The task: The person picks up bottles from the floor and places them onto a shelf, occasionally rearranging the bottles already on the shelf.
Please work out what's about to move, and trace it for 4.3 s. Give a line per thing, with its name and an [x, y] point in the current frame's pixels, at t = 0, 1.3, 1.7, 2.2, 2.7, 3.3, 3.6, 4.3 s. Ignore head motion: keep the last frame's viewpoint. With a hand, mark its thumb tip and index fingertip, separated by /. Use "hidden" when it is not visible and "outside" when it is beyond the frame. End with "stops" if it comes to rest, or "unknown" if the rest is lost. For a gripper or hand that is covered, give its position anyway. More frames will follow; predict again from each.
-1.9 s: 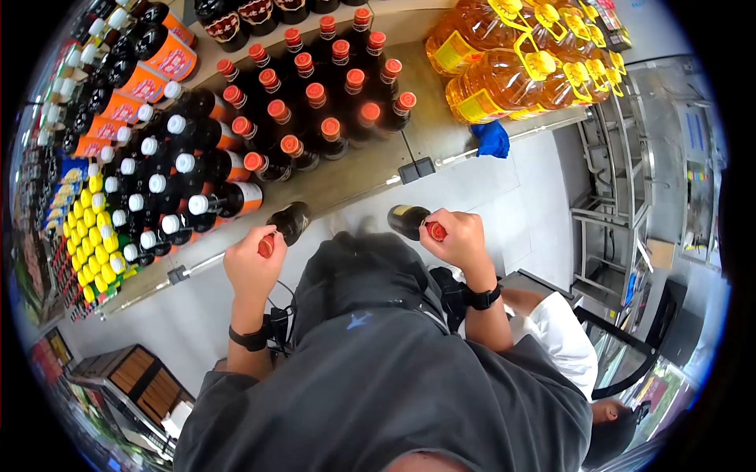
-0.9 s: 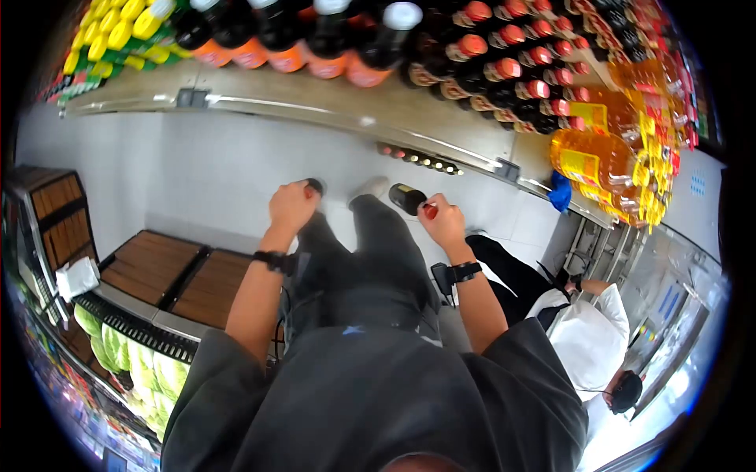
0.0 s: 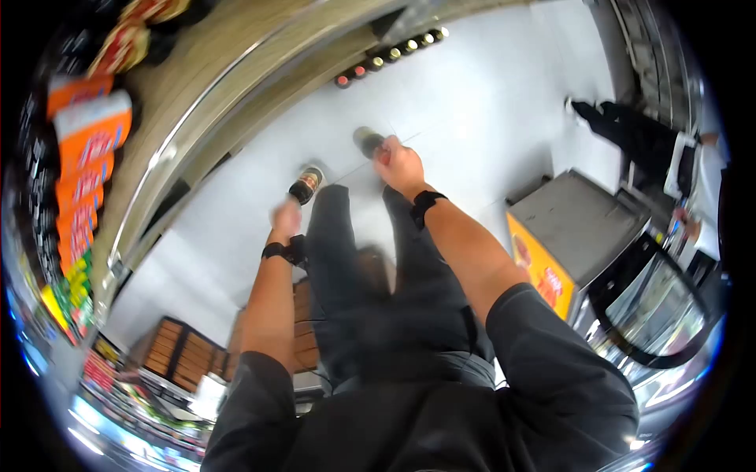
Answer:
dark red-capped bottle: [304, 188] [314, 105] stops
dark red-capped bottle: [371, 144] [331, 94] stops
left hand: [294, 200]/[293, 208] [311, 103]/[310, 106] [310, 103]/[309, 106] [312, 95]/[310, 100] [310, 97]/[311, 102] [309, 118]/[311, 124] [345, 155]/[349, 156] [60, 250]/[67, 225]
right hand: [379, 158]/[386, 148] [328, 102]/[328, 97] [325, 94]/[325, 90] [334, 97]/[333, 89] [393, 158]/[390, 155] [406, 158]/[405, 160] [408, 161]/[411, 167] [155, 172]/[147, 132]

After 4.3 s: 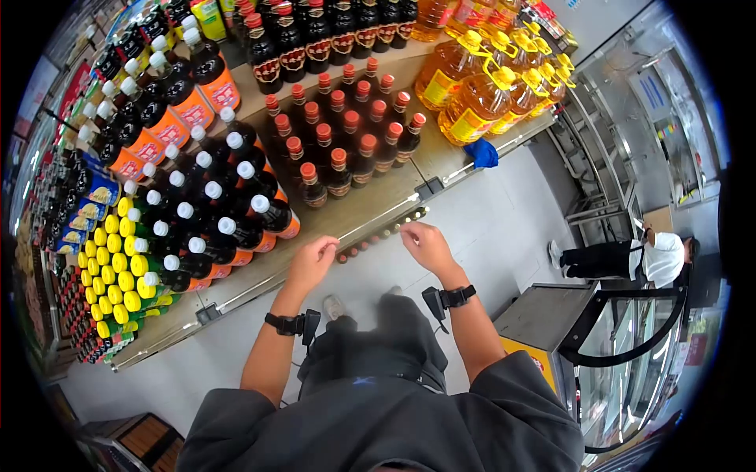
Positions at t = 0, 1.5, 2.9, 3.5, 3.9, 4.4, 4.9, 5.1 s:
dark red-capped bottle: [312, 188] [315, 207] [322, 313] [320, 314] [319, 294] [326, 276] stops
dark red-capped bottle: [339, 175] [341, 170] [367, 303] [363, 303] [352, 287] [342, 273] [335, 267] [336, 266]
left hand: [333, 248]/[336, 243] [319, 215]/[312, 219] [318, 319]/[313, 314] [313, 319]/[311, 321] [313, 299]/[311, 301] [321, 279]/[320, 282] stops
right hand: [406, 235]/[403, 231] [338, 183]/[344, 174] [369, 310]/[371, 307] [362, 311]/[363, 311] [350, 296]/[348, 296] [338, 281]/[336, 282] [333, 274]/[331, 275] [332, 272]/[330, 272]

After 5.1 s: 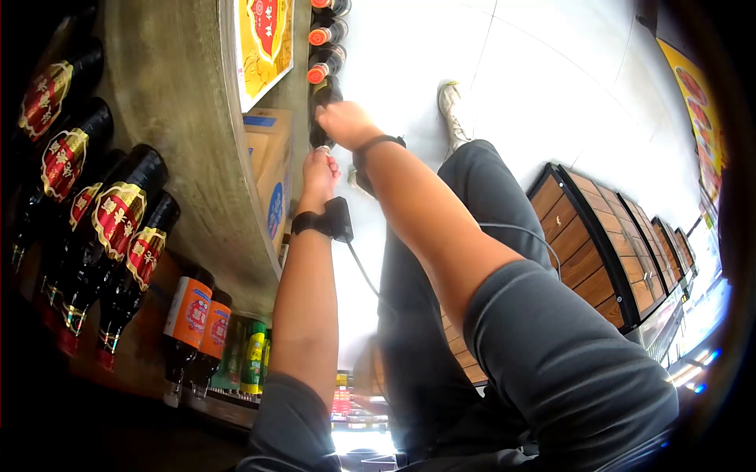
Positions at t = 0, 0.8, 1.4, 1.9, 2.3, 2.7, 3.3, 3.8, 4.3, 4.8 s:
left hand: [320, 148]/[327, 150] [319, 127]/[324, 133] [308, 120]/[327, 129] [415, 210]/[419, 211] unknown
right hand: [331, 124]/[330, 125] [328, 112]/[326, 110] [537, 120]/[533, 118] [573, 163]/[558, 177] unknown

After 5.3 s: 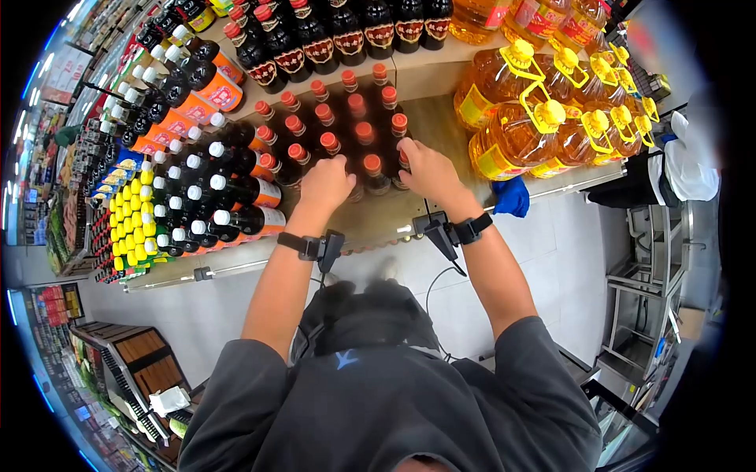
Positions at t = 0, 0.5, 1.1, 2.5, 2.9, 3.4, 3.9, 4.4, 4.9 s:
dark red-capped bottle: [350, 185] [336, 198] [310, 238] [244, 302] [252, 304] [284, 309] [294, 297] [309, 281] [321, 261]
dark red-capped bottle: [403, 169] [401, 168] [402, 170] [358, 324] [344, 367] [381, 368] [378, 355] [356, 319] [348, 295]
left hand: [351, 180]/[342, 167] [332, 207]/[324, 198] [289, 253]/[283, 241] [229, 312]/[229, 307] [241, 312]/[241, 307] [274, 314]/[274, 308] [290, 299]/[288, 297] [304, 283]/[303, 276] [317, 264]/[314, 260]
right hand: [405, 173]/[406, 154] [406, 171]/[406, 150] [406, 169]/[407, 157] [353, 338]/[366, 340] [344, 383]/[354, 382] [383, 381]/[392, 378] [377, 366]/[386, 363] [353, 324]/[358, 320] [343, 301]/[345, 299]

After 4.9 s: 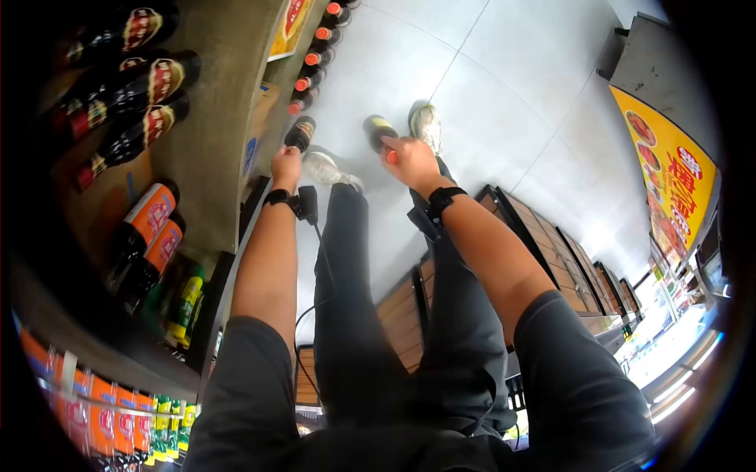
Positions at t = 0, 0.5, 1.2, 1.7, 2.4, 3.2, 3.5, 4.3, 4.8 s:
dark red-capped bottle: [299, 135] [298, 122] [300, 118] [298, 120] [273, 150] stops
dark red-capped bottle: [382, 135] [350, 130] [315, 131] [302, 138] [290, 145] [279, 154] stops
left hand: [293, 147]/[287, 147] [292, 129]/[285, 127] [291, 123]/[292, 122] [288, 124]/[288, 122] [273, 148]/[278, 151] [341, 187]/[346, 188] [388, 231]/[397, 211] unknown
right hand: [386, 155]/[386, 146] [355, 153]/[350, 140] [315, 156]/[315, 151] [299, 157]/[300, 156] [286, 152]/[286, 148] [499, 160]/[496, 162] [613, 168]/[598, 165] unknown

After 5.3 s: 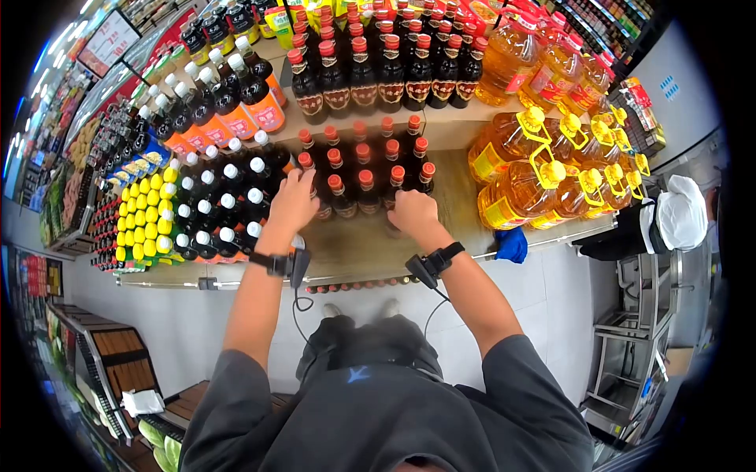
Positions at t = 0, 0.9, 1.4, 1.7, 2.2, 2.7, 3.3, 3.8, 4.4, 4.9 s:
dark red-capped bottle: [319, 203] [314, 240] [305, 308] [282, 315] [285, 328] [305, 342] [304, 335] [303, 323] [309, 314] [310, 316]
dark red-capped bottle: [397, 217] [403, 227] [414, 244] [404, 304] [347, 374] [360, 370] [350, 367] [339, 351] [337, 346] [342, 342]
left hand: [315, 197]/[310, 174] [305, 237]/[298, 235] [289, 306]/[288, 299] [261, 325]/[264, 316] [272, 345]/[270, 342] [300, 355]/[300, 351] [300, 340]/[295, 339] [299, 329]/[293, 332] [310, 316]/[303, 321] [312, 319]/[306, 323]
right hand: [394, 210]/[403, 206] [408, 227]/[417, 224] [427, 254]/[435, 253] [406, 327]/[410, 329] [345, 386]/[351, 388] [362, 382]/[367, 380] [352, 373]/[354, 373] [338, 359]/[339, 360] [336, 352]/[338, 352] [340, 348]/[344, 348]

